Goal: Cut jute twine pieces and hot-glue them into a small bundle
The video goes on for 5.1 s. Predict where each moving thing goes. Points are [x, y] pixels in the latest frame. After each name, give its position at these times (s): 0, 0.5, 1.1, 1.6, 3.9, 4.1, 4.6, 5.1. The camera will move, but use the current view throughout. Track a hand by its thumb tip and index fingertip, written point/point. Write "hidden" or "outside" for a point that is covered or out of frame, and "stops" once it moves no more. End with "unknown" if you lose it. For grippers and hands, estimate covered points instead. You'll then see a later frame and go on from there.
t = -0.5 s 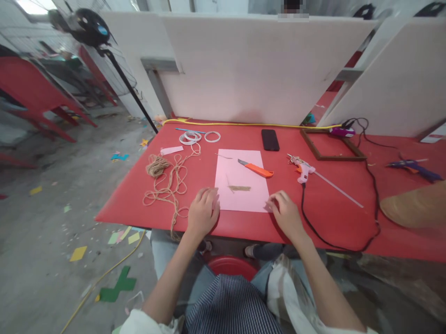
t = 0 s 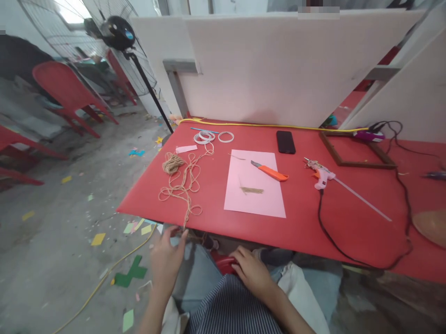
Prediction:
loose jute twine strand: [184, 190] [184, 207] [189, 203] [188, 198] [203, 208] [215, 218] [203, 218] [199, 201]
left hand: [185, 230]/[180, 230] [186, 231]/[187, 227] [195, 212]/[192, 218] [198, 205]/[194, 211] [165, 187]/[169, 188] [184, 172]/[182, 174] [200, 159]/[197, 163] [243, 208]/[240, 213]
right hand: [234, 263]/[228, 260] [201, 252]/[197, 262] [274, 228]/[266, 240] [289, 218]/[278, 223] unknown

